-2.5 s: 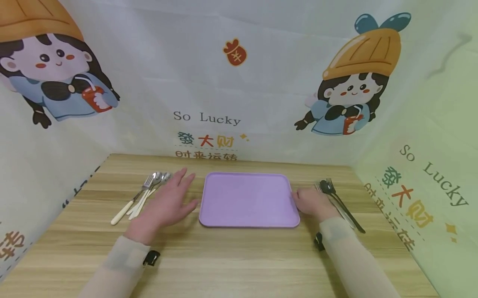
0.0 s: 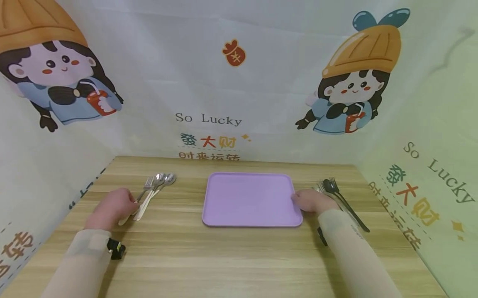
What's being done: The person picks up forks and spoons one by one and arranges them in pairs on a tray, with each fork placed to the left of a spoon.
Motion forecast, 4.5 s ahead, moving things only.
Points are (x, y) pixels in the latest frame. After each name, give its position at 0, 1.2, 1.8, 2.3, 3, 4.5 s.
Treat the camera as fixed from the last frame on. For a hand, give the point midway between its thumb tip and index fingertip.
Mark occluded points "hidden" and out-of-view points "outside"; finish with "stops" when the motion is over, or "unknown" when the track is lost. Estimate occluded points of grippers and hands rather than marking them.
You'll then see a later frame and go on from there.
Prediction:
fork with thick cream handle: (138, 198) (144, 195) (152, 195) (187, 190) (210, 194) (214, 196)
left hand: (137, 202) (146, 196) (161, 191) (185, 192) (208, 195) (199, 188)

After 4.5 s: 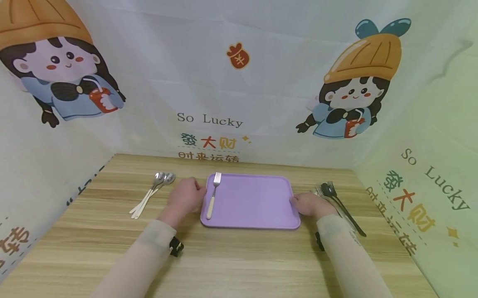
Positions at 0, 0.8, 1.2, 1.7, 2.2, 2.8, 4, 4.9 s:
spoon with white handle: (147, 195) (147, 195) (147, 195) (150, 192) (150, 194) (154, 199) (172, 191) (214, 195)
left hand: (199, 188) (151, 194) (149, 198) (150, 199) (152, 200) (154, 199) (171, 194) (207, 195)

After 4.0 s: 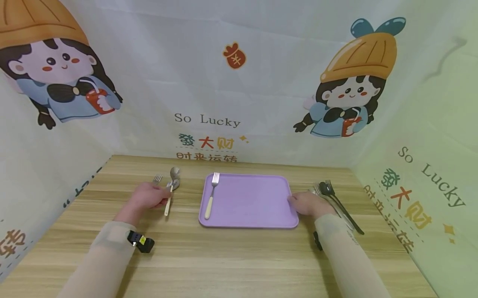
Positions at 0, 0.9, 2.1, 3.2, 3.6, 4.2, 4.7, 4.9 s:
spoon with white handle: (170, 192) (212, 195) (222, 198) stops
left hand: (169, 194) (205, 195) (217, 198) (197, 189) (172, 187) (150, 188) (143, 193) (143, 194)

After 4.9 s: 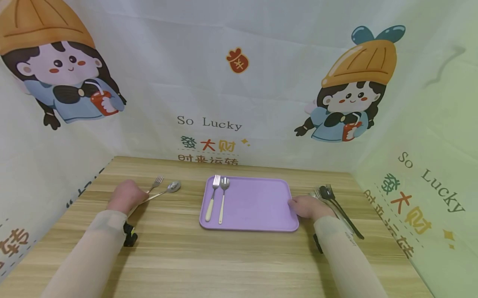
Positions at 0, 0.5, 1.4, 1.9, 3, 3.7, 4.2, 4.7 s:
fork with slim white handle: (146, 195) (145, 196) (148, 193) (164, 190) (219, 196) (230, 201) stops
left hand: (144, 195) (145, 197) (150, 194) (164, 190) (215, 192) (223, 196) (227, 199) (227, 198)

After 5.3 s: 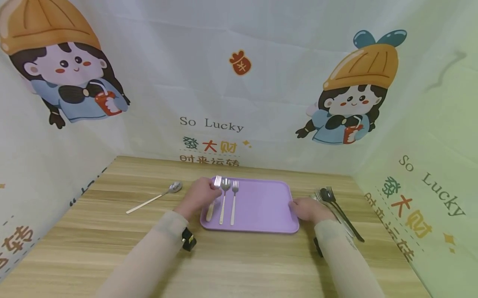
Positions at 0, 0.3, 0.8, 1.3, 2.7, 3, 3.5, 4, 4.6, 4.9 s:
spoon with white handle: (155, 198) (155, 198) (155, 198) (157, 198) (153, 198) (157, 197) (162, 194) (173, 189) (198, 186) (212, 189)
left hand: (214, 191) (186, 184) (151, 194) (151, 198) (150, 204) (154, 204) (159, 200) (172, 195) (194, 193) (207, 196)

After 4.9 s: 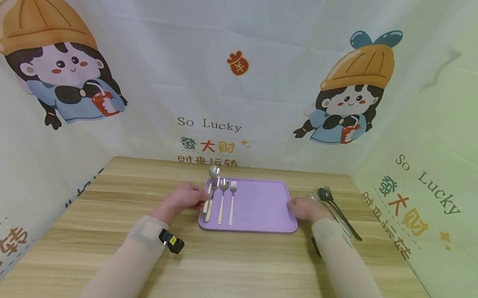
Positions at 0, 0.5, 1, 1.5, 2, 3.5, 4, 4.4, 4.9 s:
spoon with white handle: (210, 190) (233, 201) (238, 204) (241, 204) stops
left hand: (206, 196) (226, 206) (230, 209) (232, 206) (234, 206) (197, 197) (200, 203) stops
right hand: (280, 197) (280, 198) (280, 198) (280, 198) (280, 197) (280, 199) (279, 198) (279, 198) (298, 192)

